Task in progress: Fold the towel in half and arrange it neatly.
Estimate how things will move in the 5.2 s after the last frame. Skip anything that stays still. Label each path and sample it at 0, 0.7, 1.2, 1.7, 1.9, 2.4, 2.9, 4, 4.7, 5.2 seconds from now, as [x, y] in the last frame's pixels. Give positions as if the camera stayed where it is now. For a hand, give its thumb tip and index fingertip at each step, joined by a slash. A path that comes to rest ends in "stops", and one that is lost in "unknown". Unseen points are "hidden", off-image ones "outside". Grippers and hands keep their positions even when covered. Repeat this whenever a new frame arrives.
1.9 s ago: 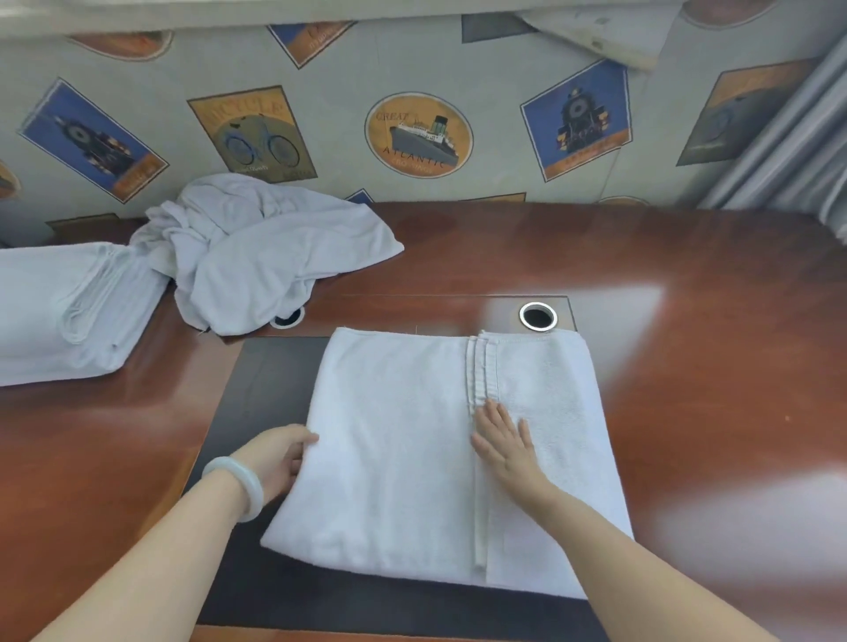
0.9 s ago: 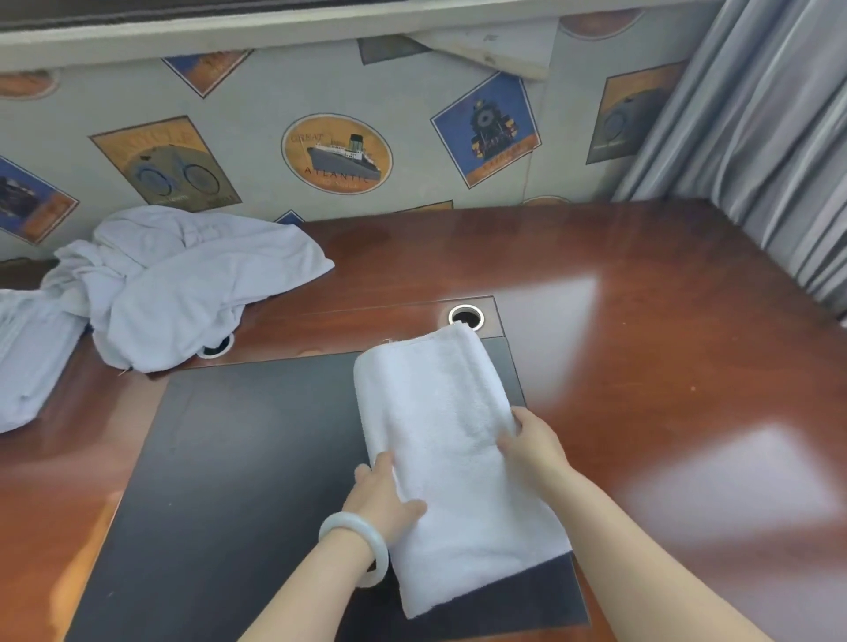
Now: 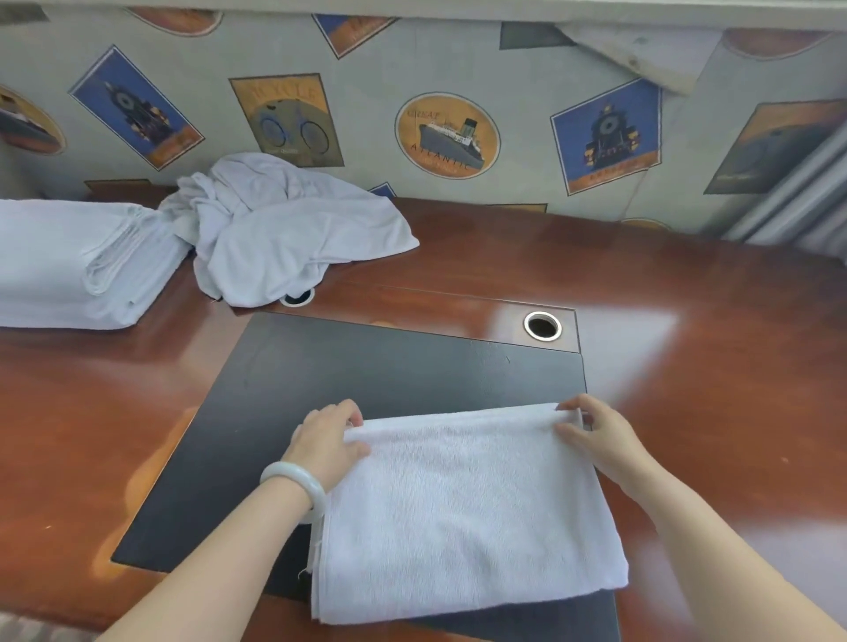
white towel: [466, 510] [462, 502] [468, 493] [466, 448] [469, 450] [454, 441] [460, 429] [467, 451] [450, 438] [447, 441]
left hand: [365, 443]/[360, 428] [343, 429]/[352, 425] [372, 421]/[384, 400] [411, 389]/[407, 359] [413, 386]/[406, 355] [524, 423]/[534, 382] [526, 423]/[535, 385] [447, 405]/[446, 369] [315, 479]/[324, 473] [350, 487]/[325, 478]
right hand: [558, 429]/[557, 415] [538, 404]/[540, 414] [550, 399]/[552, 404] [560, 367]/[556, 381] [563, 368]/[562, 374] [577, 390]/[569, 363] [582, 473]/[589, 504] [550, 410]/[550, 381] [371, 394]/[364, 365] [367, 396]/[367, 368]

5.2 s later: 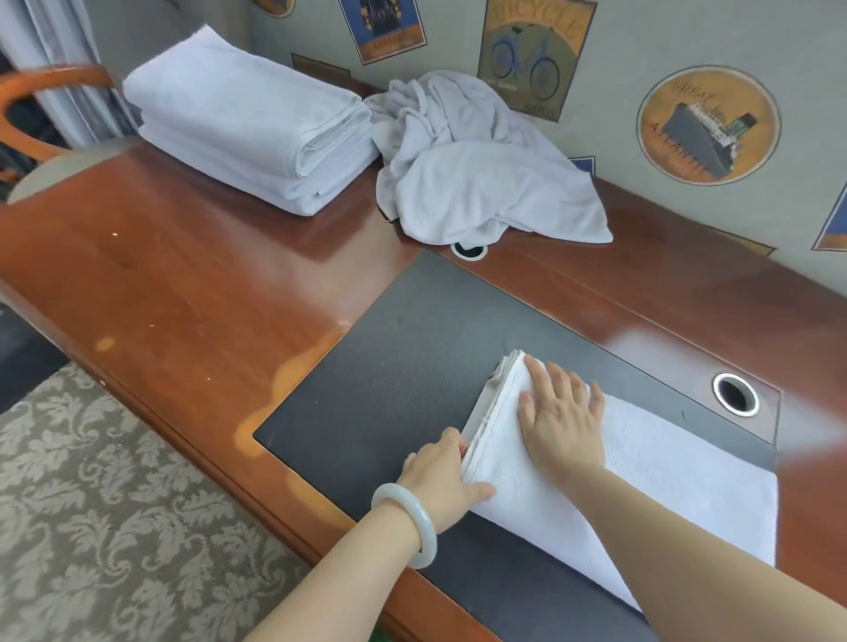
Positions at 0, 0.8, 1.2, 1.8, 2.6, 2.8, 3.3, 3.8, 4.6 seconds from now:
white towel: [619, 487] [623, 495] [609, 496] [602, 495] [607, 495] [613, 491] [387, 267] [239, 159] [232, 63]
left hand: [494, 481]/[465, 457] [564, 441]/[577, 398] [584, 447]/[591, 397] [555, 424]/[565, 379] [513, 427]/[493, 433] [523, 432]/[507, 423] [258, 194]/[261, 194] [108, 66]/[112, 80] outside/[161, 6]
right hand: [530, 392]/[532, 359] [603, 392]/[597, 364] [756, 518]/[784, 508] [711, 520]/[743, 484] [745, 535]/[729, 547] [751, 508]/[744, 512] [515, 249]/[521, 248] [337, 137]/[346, 147] [302, 48]/[310, 69]

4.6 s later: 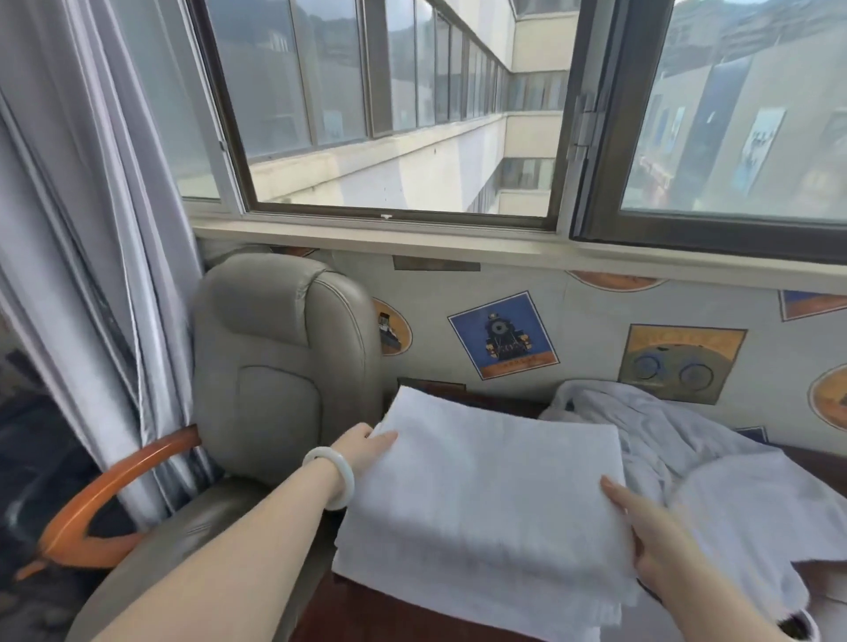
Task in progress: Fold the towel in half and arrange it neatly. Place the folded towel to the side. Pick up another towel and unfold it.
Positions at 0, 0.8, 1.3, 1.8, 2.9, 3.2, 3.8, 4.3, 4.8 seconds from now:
white towel: [490, 496] [481, 510] [481, 510] [478, 511] [482, 484] stops
white towel: [735, 496] [735, 496] [735, 496] [735, 496] [735, 496] [732, 506] [734, 507] outside outside
left hand: [394, 428]/[386, 445] [368, 467]/[369, 461] [393, 449]/[387, 416] [429, 481]/[423, 442] [754, 576]/[689, 521] [731, 588]/[716, 592] [738, 599]/[705, 557] outside outside
right hand: [596, 483]/[590, 491] [576, 494]/[586, 512] [563, 482]/[598, 455] [527, 497]/[544, 456] outside outside outside outside outside

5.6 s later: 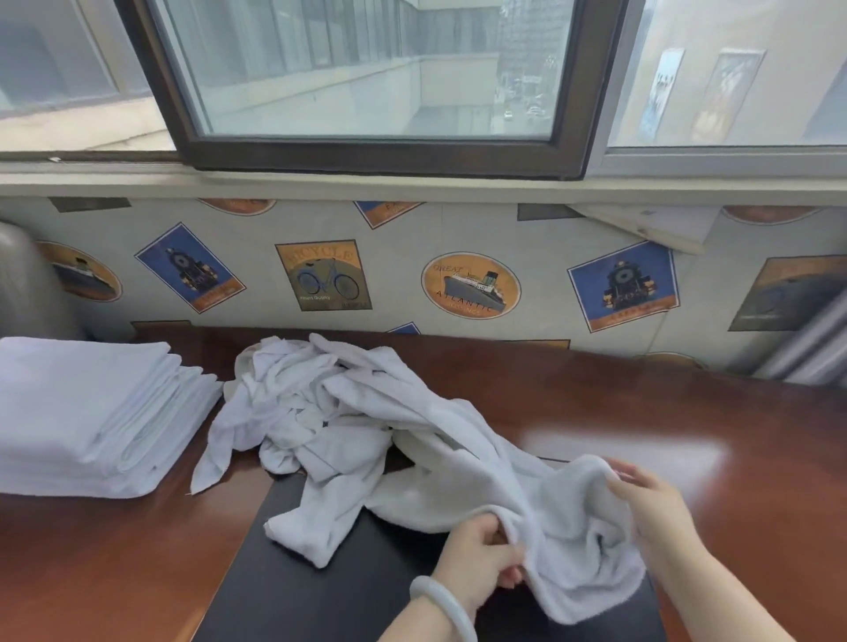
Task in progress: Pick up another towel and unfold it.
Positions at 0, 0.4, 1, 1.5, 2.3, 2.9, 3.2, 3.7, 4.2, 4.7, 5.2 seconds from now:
white towel: [490, 477] [535, 518] [527, 522] [510, 514] [525, 373] [488, 478] [489, 477] [503, 508] [496, 540] [492, 508] [509, 475]
left hand: [520, 556]/[521, 546] [475, 585]/[496, 572] [465, 465]/[461, 459] [418, 380]/[423, 383] [416, 254]/[413, 253] [391, 598]/[378, 590] [384, 557]/[383, 542] [438, 632]/[475, 572] [415, 637]/[405, 629] [374, 544]/[373, 553] [489, 453]/[494, 479]
right hand: [606, 485]/[600, 469] [529, 582]/[544, 564] [599, 586]/[581, 586] [637, 569]/[629, 556] [644, 255]/[619, 239] [595, 579]/[589, 570] [531, 539]/[535, 539] outside/[534, 595] [608, 600]/[594, 589] [628, 496]/[623, 498] [536, 460]/[545, 477]

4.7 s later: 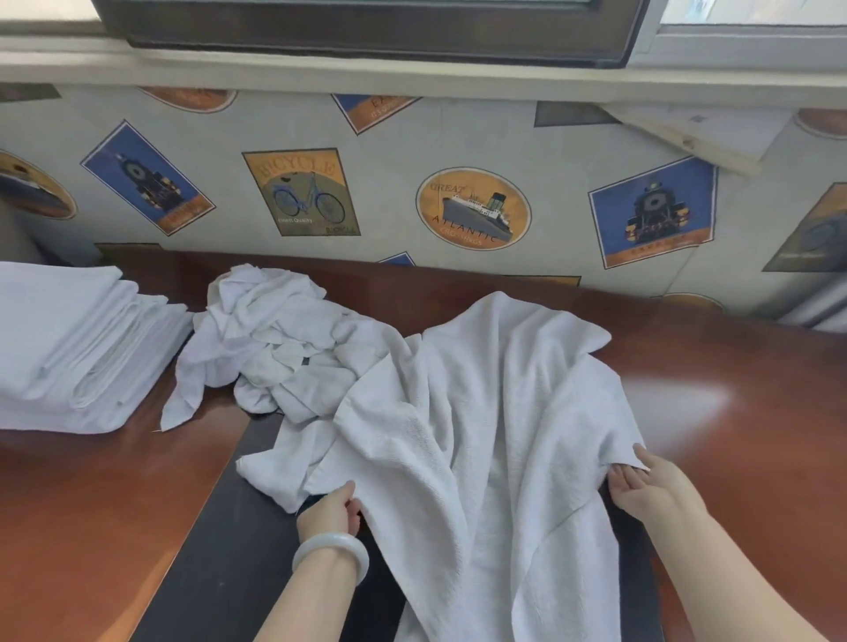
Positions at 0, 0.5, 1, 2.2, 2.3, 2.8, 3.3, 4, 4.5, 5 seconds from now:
white towel: [483, 457] [504, 438] [521, 544] [506, 473] [503, 484] [495, 475] [494, 460] [653, 373] [837, 367] [768, 468]
left hand: [355, 489]/[353, 499] [481, 411]/[486, 443] [521, 514]/[546, 498] [480, 506]/[520, 465] [498, 515]/[526, 480] [589, 549]/[541, 520] [528, 453]/[503, 446] [440, 130]/[456, 135] [633, 250]/[556, 219] [476, 301]/[457, 340]
right hand: [631, 449]/[624, 449] [538, 420]/[547, 439] [532, 520]/[556, 589] [621, 242]/[673, 241] [612, 242]/[659, 251] [568, 226]/[601, 216] [550, 232]/[573, 228] outside outside outside

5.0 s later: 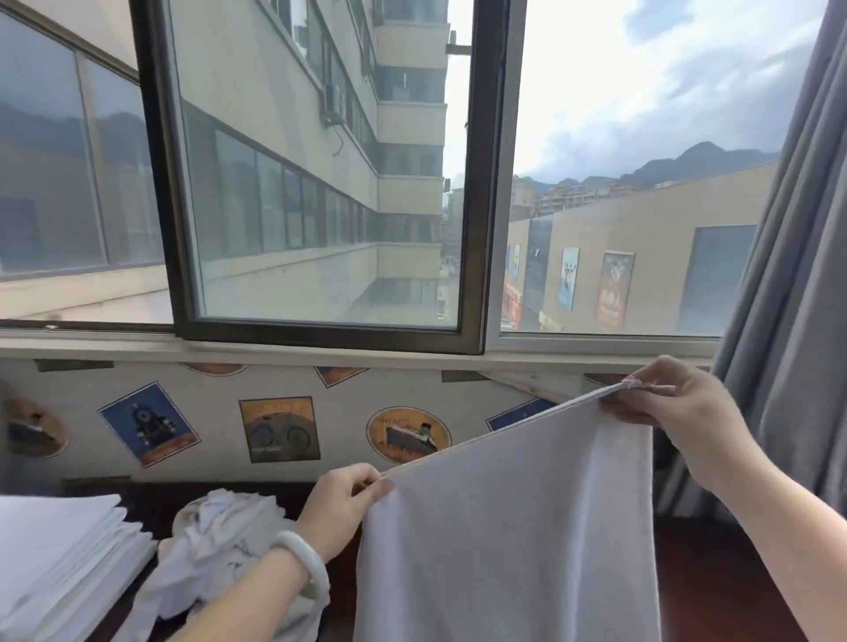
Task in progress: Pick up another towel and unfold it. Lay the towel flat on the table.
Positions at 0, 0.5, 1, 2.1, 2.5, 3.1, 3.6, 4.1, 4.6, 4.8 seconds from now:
white towel: [510, 543] [479, 521] [486, 321] outside outside outside outside outside outside outside
left hand: [394, 483]/[386, 503] [385, 447]/[388, 444] [410, 188]/[413, 186] unknown
right hand: [622, 397]/[630, 392] [602, 444]/[608, 439] [668, 203]/[685, 204] outside outside outside outside outside outside outside

